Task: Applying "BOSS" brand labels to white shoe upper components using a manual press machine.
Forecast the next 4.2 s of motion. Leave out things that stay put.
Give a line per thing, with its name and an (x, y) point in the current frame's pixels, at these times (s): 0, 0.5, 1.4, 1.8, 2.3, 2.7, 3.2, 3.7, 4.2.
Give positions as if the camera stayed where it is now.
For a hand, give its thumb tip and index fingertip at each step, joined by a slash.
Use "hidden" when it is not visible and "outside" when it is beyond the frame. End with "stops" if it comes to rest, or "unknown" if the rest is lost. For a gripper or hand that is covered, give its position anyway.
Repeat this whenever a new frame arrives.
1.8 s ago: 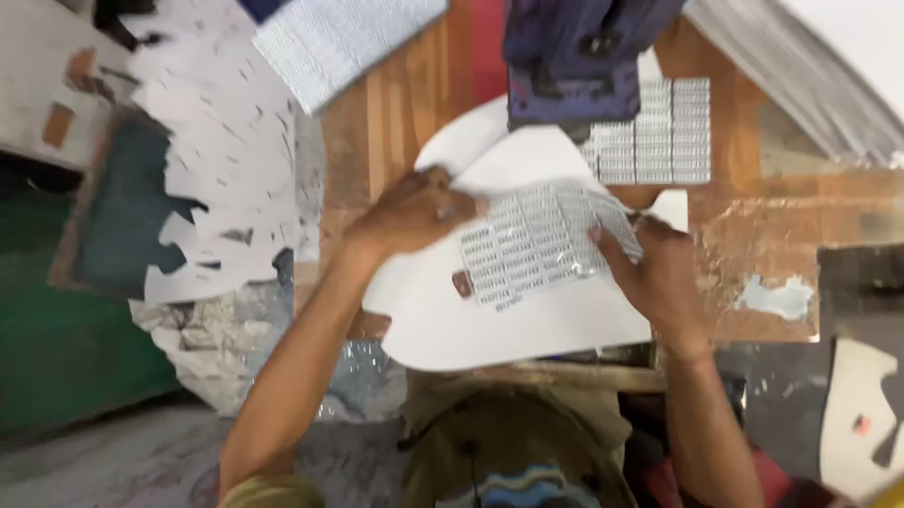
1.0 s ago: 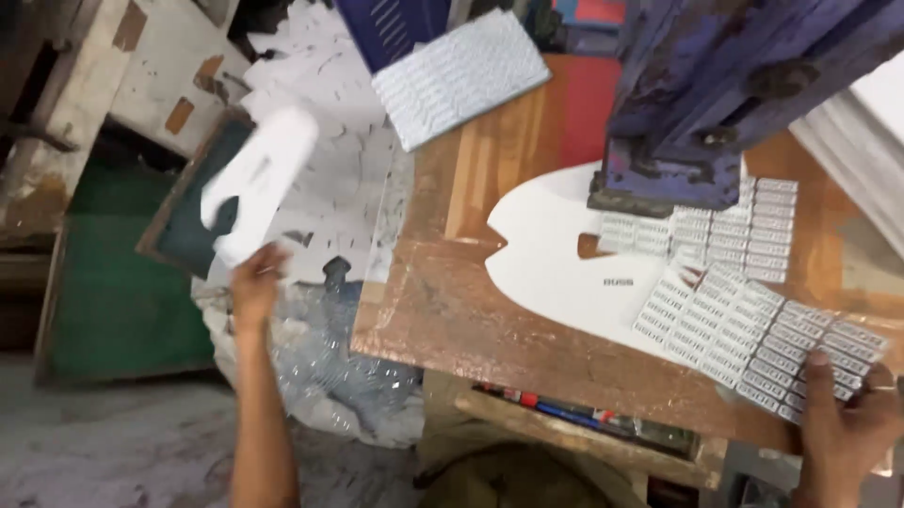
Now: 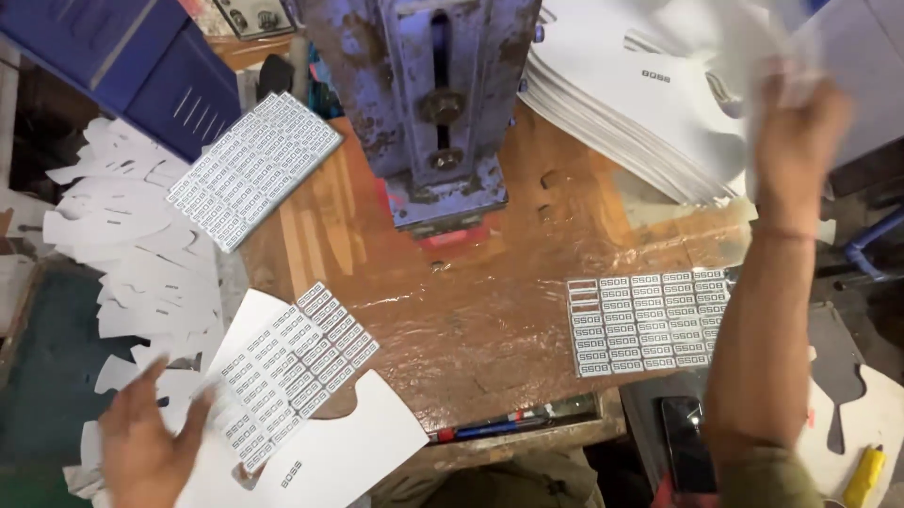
white shoe upper: (290, 423) (270, 433) (270, 433) (270, 433) (270, 433) (270, 433) (270, 433) (270, 433) (310, 446)
white shoe upper: (756, 71) (482, 319) (471, 282) (467, 290) (464, 281) (463, 283) (464, 277) (466, 280) (456, 284)
clear BOSS label sheet: (657, 322) (657, 322) (739, 351) (514, 244) (507, 216) stops
clear BOSS label sheet: (287, 374) (272, 366) (272, 366) (272, 366) (272, 366) (272, 366) (272, 366) (272, 366) (309, 401)
left hand: (205, 394)/(162, 361) (464, 332)/(415, 265) (436, 257)/(408, 224) (446, 305)/(429, 250) (448, 278)/(433, 244) (446, 278)/(437, 247) (445, 279)/(436, 247) (438, 297)/(432, 256) (274, 450)/(249, 393)
right hand: (768, 96)/(759, 108) (552, 341)/(564, 286) (787, 354)/(788, 345) (560, 238)/(562, 212) (556, 206)/(559, 199) (559, 209)/(561, 198) (559, 206)/(560, 194) (559, 213)/(564, 192) (524, 394)/(530, 301)

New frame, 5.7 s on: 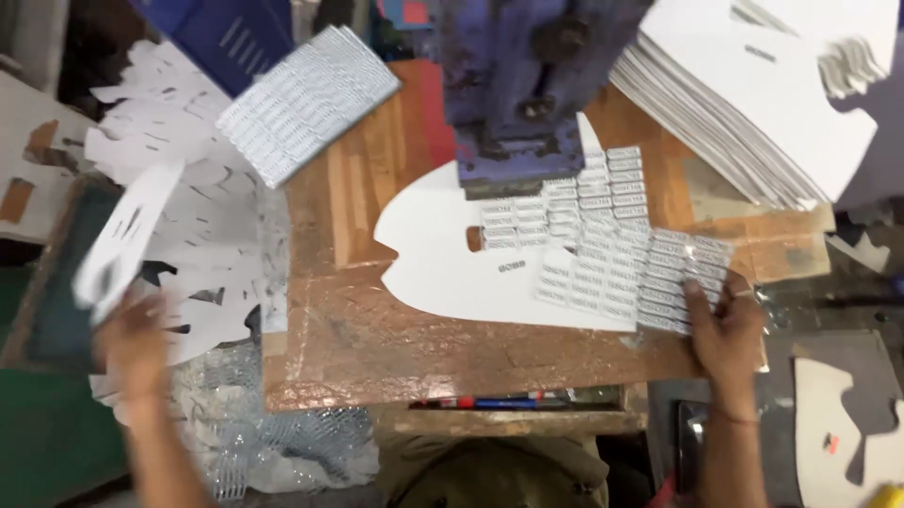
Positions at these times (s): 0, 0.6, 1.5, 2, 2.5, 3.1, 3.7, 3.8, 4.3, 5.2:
white shoe upper: (494, 257) (481, 252) (293, 365) stops
white shoe upper: (763, 54) (763, 54) (511, 314) (520, 256) (512, 258) (510, 255) (509, 248) (511, 250) (509, 245) (496, 245)
clear BOSS label sheet: (565, 200) (525, 188) (308, 317) stops
clear BOSS label sheet: (633, 275) (724, 304) (724, 304) (724, 304) (765, 339) (563, 182) (569, 169) (572, 171) (572, 163) (577, 176)
left hand: (158, 301)/(157, 289) (414, 183)/(394, 169) (439, 247)/(449, 210) (492, 216)/(454, 153) (490, 215)/(460, 166) (499, 265)/(468, 202) (501, 257)/(482, 202) (501, 257)/(482, 202) (501, 255)/(483, 202) (407, 265)/(400, 231)
right hand: (691, 287)/(700, 275) (765, 113)/(812, 70) (571, 410)/(550, 376) (550, 234)/(571, 181) (827, 362)/(833, 363) (617, 178)/(621, 160) (622, 165)/(626, 152) (623, 164)/(628, 149) (623, 160)/(628, 148) (652, 201)/(671, 172)

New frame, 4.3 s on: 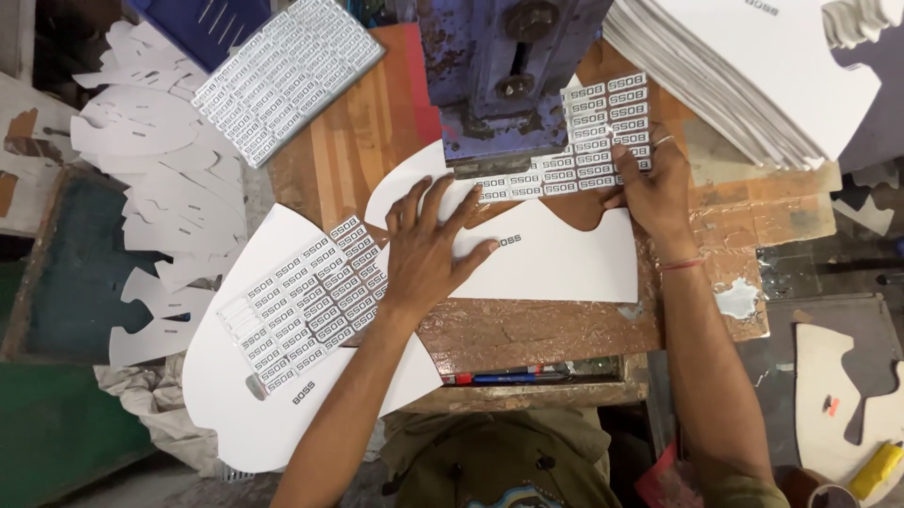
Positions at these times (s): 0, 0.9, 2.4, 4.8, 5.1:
white shoe upper: (292, 356) (292, 356) (110, 247) hidden hidden
white shoe upper: (506, 234) (493, 235) (493, 235) (493, 235) (319, 363)
white shoe upper: (766, 28) (766, 28) (766, 28) (766, 28) outside
clear BOSS label sheet: (307, 305) (307, 305) (623, 272) (731, 302) (731, 302)
clear BOSS label sheet: (565, 150) (570, 163) (570, 163) (570, 163) (327, 284)
left hand: (496, 246)/(476, 193) (402, 260)/(393, 226) (184, 311)/(190, 293) outside/(442, 474) (453, 303)/(444, 253)
right hand: (618, 145)/(622, 132) (648, 186)/(666, 155) (680, 263)/(693, 252) (729, 78)/(754, 41) (770, 82)/(777, 75)

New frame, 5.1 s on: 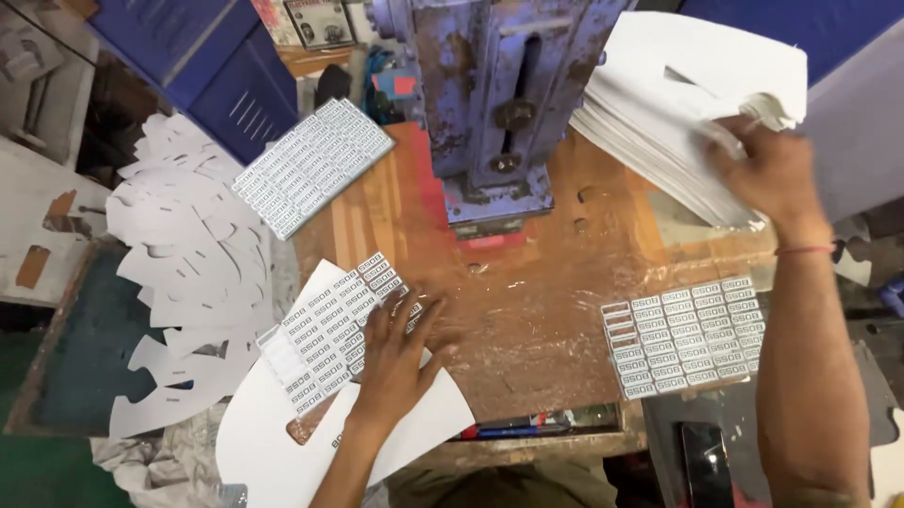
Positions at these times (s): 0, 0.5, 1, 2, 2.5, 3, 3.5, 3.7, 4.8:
white shoe upper: (706, 78) (500, 330) (500, 300) (498, 288) (497, 282) stops
clear BOSS label sheet: (685, 336) (685, 336) (685, 336) (548, 226) (538, 211) stops
left hand: (451, 343)/(441, 297) (401, 271)/(422, 265) (471, 258)/(430, 207) (484, 296)/(464, 249) (479, 278)/(468, 243) stops
right hand: (708, 142)/(714, 136) (565, 436)/(545, 387) (529, 270)/(545, 219) (590, 224)/(590, 208) (590, 206)/(592, 203) (590, 206)/(591, 200) (588, 207)/(592, 204) stops

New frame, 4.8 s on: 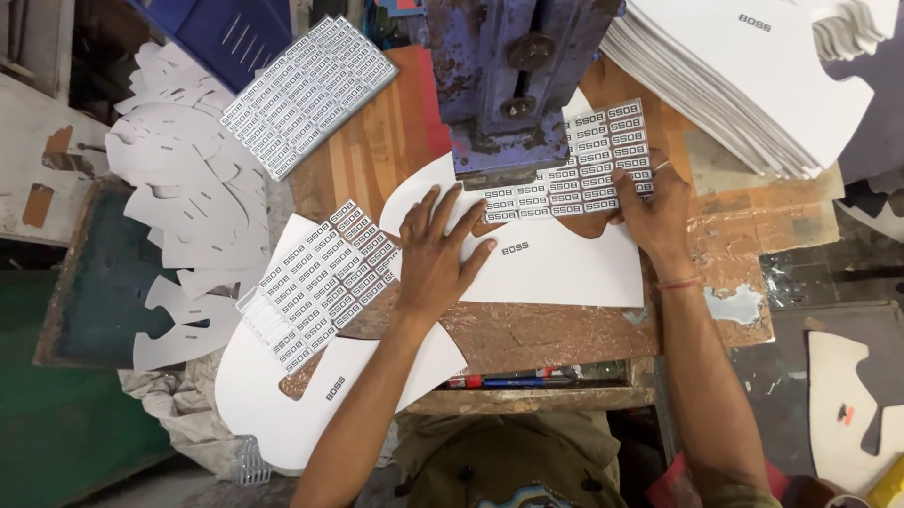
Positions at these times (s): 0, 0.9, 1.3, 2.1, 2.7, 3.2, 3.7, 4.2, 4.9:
white shoe upper: (315, 361) (315, 361) (315, 361) (470, 321) (488, 329) (157, 250) hidden hidden hidden
white shoe upper: (511, 244) (512, 244) (517, 248) (517, 248) (517, 248) (517, 248) (517, 252) (335, 369) (315, 366)
white shoe upper: (756, 32) (756, 32) (756, 32) (756, 32) (756, 32) (756, 32) (756, 32) outside (524, 245)
clear BOSS label sheet: (568, 172) (571, 172) (575, 173) (548, 187) (548, 187) (548, 187) (576, 190) (339, 308) (330, 302)
clear BOSS label sheet: (318, 285) (318, 285) (318, 285) (499, 274) (477, 437) (648, 264) (728, 303) stops
left hand: (493, 242)/(481, 204) (493, 245)/(483, 208) (456, 263)/(447, 220) (450, 271)/(454, 213) (456, 306)/(434, 257) (194, 311)/(171, 306) (471, 172)/(451, 162) (275, 320)/(254, 289) (494, 221)/(452, 165)
right hand: (619, 168)/(623, 166) (619, 167)/(623, 162) (634, 180)/(644, 156) (545, 271)/(563, 228) (565, 417)/(578, 386) (701, 269)/(711, 261) (783, 143)/(821, 126) outside (556, 233)/(576, 177)

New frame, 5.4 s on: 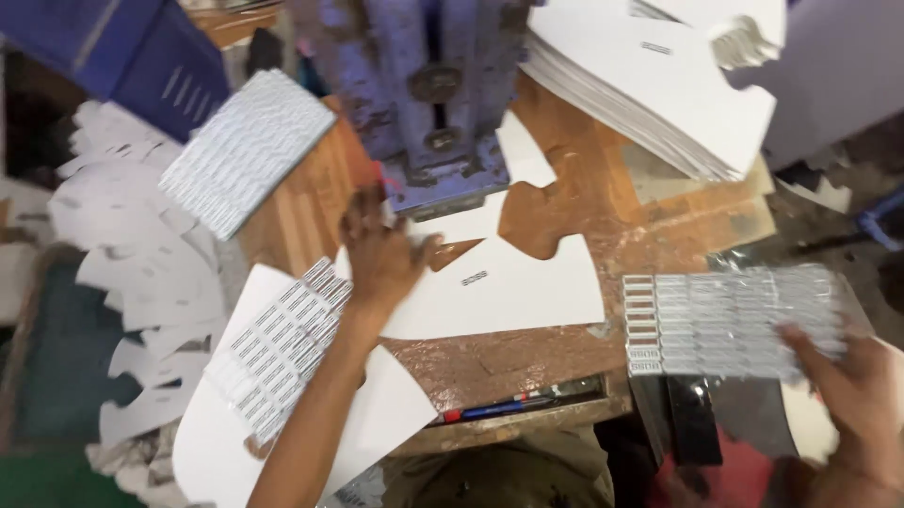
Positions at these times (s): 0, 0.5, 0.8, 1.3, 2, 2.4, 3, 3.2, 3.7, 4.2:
white shoe upper: (282, 409) (282, 409) (282, 409) (282, 409) (282, 409) (282, 409) (298, 444) (423, 386) (452, 333) (134, 332)
white shoe upper: (473, 271) (453, 273) (446, 269) (441, 263) (442, 264) (444, 268) (431, 288) stops
clear BOSS label sheet: (280, 350) (280, 350) (280, 350) (280, 350) (280, 350) (280, 350) (264, 397) (408, 356) outside (593, 263)
clear BOSS label sheet: (732, 325) (511, 191) (506, 170) (506, 165) (506, 161) (510, 161) (505, 177) stops
left hand: (445, 241)/(411, 195) (456, 277)/(428, 231) (460, 272)/(428, 226) (458, 272)/(434, 227) (458, 270)/(433, 223) (460, 272)/(434, 225) (244, 423)/(211, 358) (373, 378)/(361, 348) (418, 280)/(413, 270) (129, 402)/(125, 390)
right hand: (775, 325)/(786, 321) (565, 197)/(565, 187) (557, 170)/(560, 160) (560, 159)/(560, 158) (558, 156)/(560, 151) (560, 158)/(560, 151) (580, 313)/(579, 291) (495, 371)/(502, 268) (498, 452)/(465, 448) (645, 263)/(654, 259)

